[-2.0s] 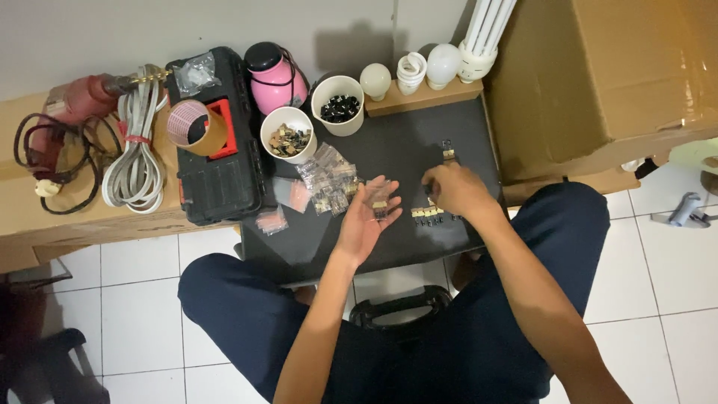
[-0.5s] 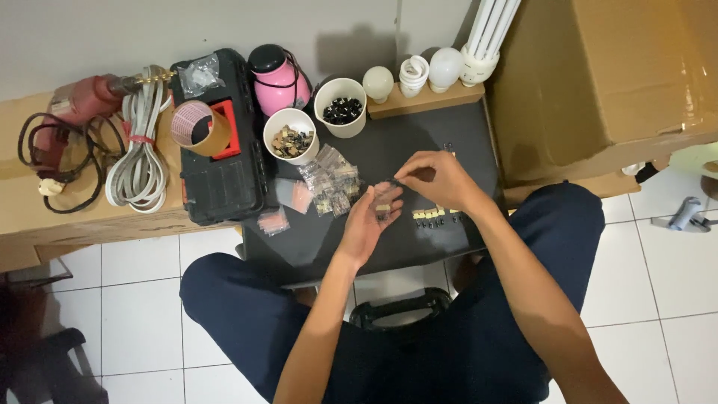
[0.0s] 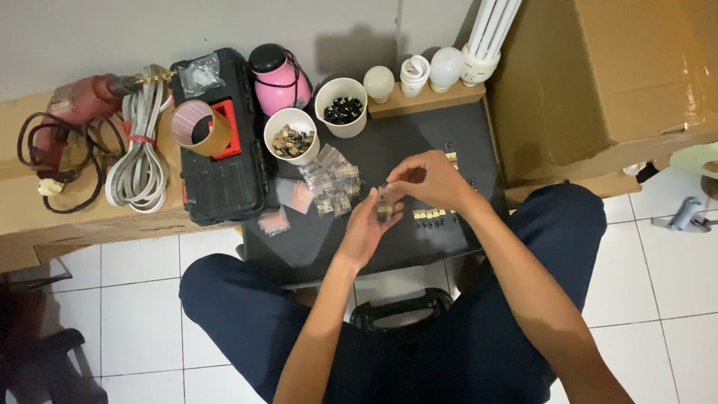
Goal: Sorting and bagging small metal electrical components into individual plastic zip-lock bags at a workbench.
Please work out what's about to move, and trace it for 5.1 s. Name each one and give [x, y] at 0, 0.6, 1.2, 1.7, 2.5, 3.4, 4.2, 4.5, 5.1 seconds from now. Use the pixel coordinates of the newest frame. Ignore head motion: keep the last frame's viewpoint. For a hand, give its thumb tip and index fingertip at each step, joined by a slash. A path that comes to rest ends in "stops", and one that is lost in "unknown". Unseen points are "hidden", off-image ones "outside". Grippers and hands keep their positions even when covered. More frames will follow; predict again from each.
small brass and black component: hidden hidden hidden hidden hidden [441, 207] [441, 196] [434, 192] [398, 177]
left hand: [375, 192]/[397, 191] [371, 189]/[395, 186] [376, 195]/[389, 184] [392, 223]/[403, 186] [391, 215]/[398, 186] [360, 184]/[385, 174] [367, 189]/[389, 176] [369, 190]/[389, 175] [376, 192]/[398, 184]
right hand: [387, 188]/[387, 184] [394, 189]/[376, 174] [382, 207]/[369, 186] [380, 202]/[372, 185] [374, 192]/[368, 180] [443, 193]/[436, 180] [441, 203]/[439, 191] [435, 203]/[434, 195] [401, 175]/[395, 169]

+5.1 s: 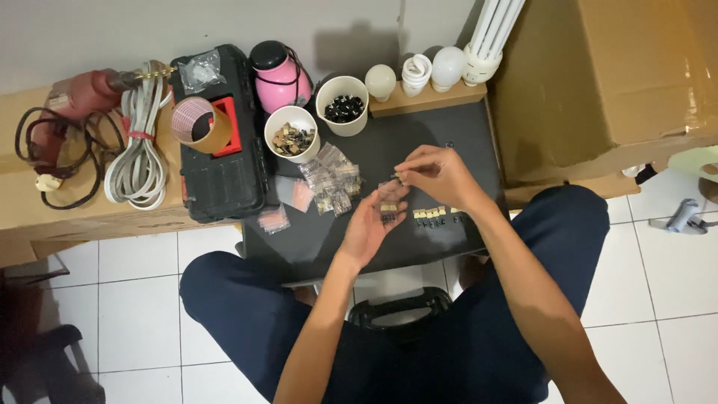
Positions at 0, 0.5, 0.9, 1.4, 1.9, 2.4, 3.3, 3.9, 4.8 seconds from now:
small brass and black component: [398, 176] [401, 178] [394, 197] hidden hidden hidden hidden hidden hidden
left hand: [376, 191]/[398, 183] [378, 190]/[399, 186] [387, 196]/[400, 188] [382, 194]/[399, 186] [381, 191]/[394, 180] [381, 192]/[395, 180] [396, 204]/[402, 179] [374, 187]/[397, 176] [371, 187]/[392, 176]
right hand: [402, 175]/[396, 168] [410, 176]/[405, 170] [397, 197]/[395, 183] [391, 186]/[380, 179] [400, 172]/[380, 175] [396, 179]/[377, 179] [424, 166]/[415, 163] [422, 223]/[419, 204] [410, 220]/[405, 209]

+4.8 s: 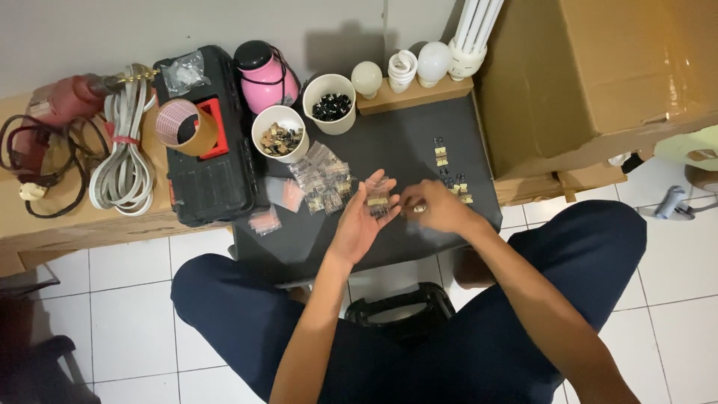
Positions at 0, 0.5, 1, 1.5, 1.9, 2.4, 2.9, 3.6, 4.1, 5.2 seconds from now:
small brass and black component: [407, 208] [410, 172] [386, 178] [388, 178] [388, 186] hidden hidden hidden hidden hidden
left hand: [361, 185]/[381, 173] [367, 187]/[386, 179] [369, 187]/[388, 184] [369, 186]/[388, 186] [373, 188]/[391, 187] [374, 187]/[391, 187] [389, 204]/[389, 187] [390, 209]/[393, 190] [389, 208]/[395, 187] [394, 218]/[392, 181]
right hand: [401, 216]/[396, 206] [411, 165]/[407, 158] [393, 182]/[386, 176] [397, 173]/[394, 168] [395, 180]/[390, 179] [393, 181]/[384, 180] [396, 183]/[386, 184] [398, 188]/[389, 190] [402, 188]/[392, 191] [392, 194]/[388, 198]

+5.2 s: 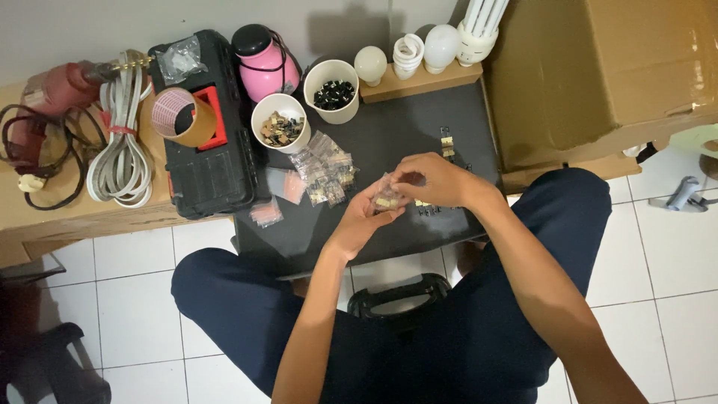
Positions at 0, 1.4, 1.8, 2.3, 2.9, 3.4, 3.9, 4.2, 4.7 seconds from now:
small clear zip-lock bag of components: [387, 195] [383, 199] [382, 195] [378, 195] [371, 191] [372, 189] [369, 188] [373, 191] [379, 193]
small brass and black component: [419, 204] [419, 204] [419, 204] [419, 204] [419, 204] [419, 207] [405, 182] [394, 168] [392, 170]
left hand: [399, 212]/[397, 173] [394, 222]/[390, 172] [395, 213]/[387, 172] [360, 174]/[385, 168] [351, 175]/[376, 165] [352, 175]/[377, 164] [354, 175]/[375, 164] [359, 176]/[378, 168] [369, 181]/[388, 173]
right hand: [397, 187]/[392, 191] [396, 192]/[391, 199] [392, 187]/[386, 187] [394, 177]/[390, 165] [421, 212]/[421, 195] [417, 217]/[413, 207] [412, 191]/[409, 182] [400, 162]/[407, 157] [397, 163]/[405, 159]

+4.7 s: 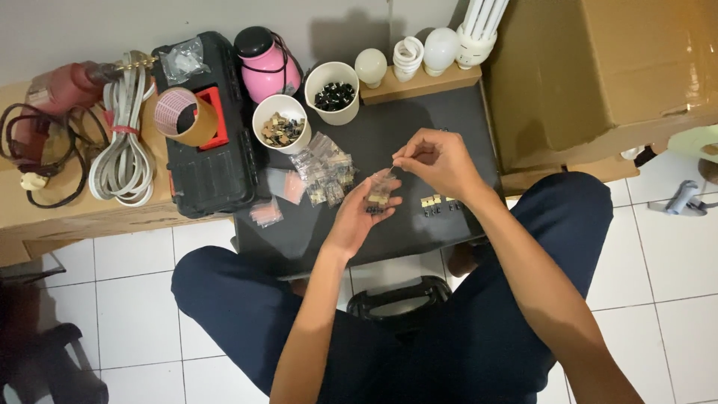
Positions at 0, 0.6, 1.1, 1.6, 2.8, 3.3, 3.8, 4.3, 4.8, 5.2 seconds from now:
small clear zip-lock bag of components: [379, 193] [380, 195] [383, 198] [383, 197] [385, 200] [383, 203] [383, 202] [378, 211] [376, 205] [371, 197]
small brass and black component: [392, 168] [385, 179] [385, 193] hidden hidden hidden hidden hidden hidden hidden
left hand: [369, 181]/[388, 173] [370, 182]/[391, 179] [372, 183]/[391, 176] [391, 206]/[394, 166] [393, 205]/[392, 174] [392, 209]/[396, 177] [391, 213]/[390, 177] [383, 211]/[388, 176] [382, 208]/[379, 173] [382, 215]/[375, 165]
right hand: [397, 162]/[405, 158] [387, 172]/[388, 168] [389, 177]/[384, 170] [387, 182]/[383, 170] [394, 190]/[388, 183] [390, 192]/[382, 188] [397, 186]/[387, 185] [384, 195]/[371, 189] [387, 201]/[369, 186] [380, 186]/[378, 178]

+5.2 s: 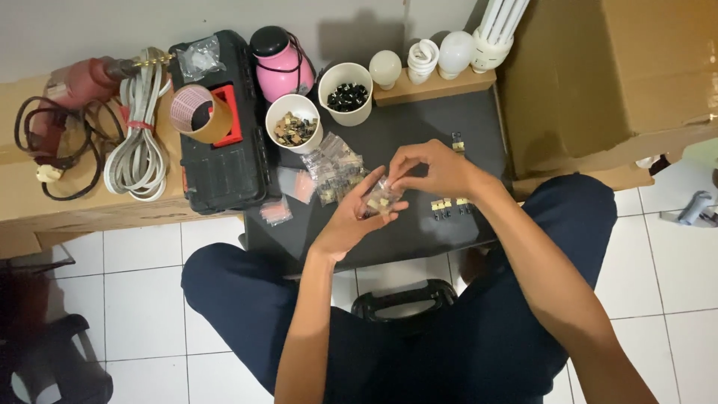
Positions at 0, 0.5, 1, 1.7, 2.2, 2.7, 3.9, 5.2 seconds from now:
small brass and black component: [435, 208] [435, 208] [435, 208] [435, 208] [435, 208] [438, 207] [409, 175] [383, 182]
left hand: [392, 217]/[385, 167] [392, 212]/[385, 165] [394, 220]/[388, 169] [386, 210]/[382, 175] [371, 179]/[399, 178] [360, 173]/[385, 164] [358, 175]/[383, 168] [375, 178]/[396, 179]
right hand: [391, 188]/[389, 180] [387, 198]/[376, 178] [383, 188]/[374, 178] [382, 189]/[376, 173] [400, 180]/[396, 158] [441, 211]/[437, 195] [422, 179]/[418, 164] [384, 179]/[381, 167]

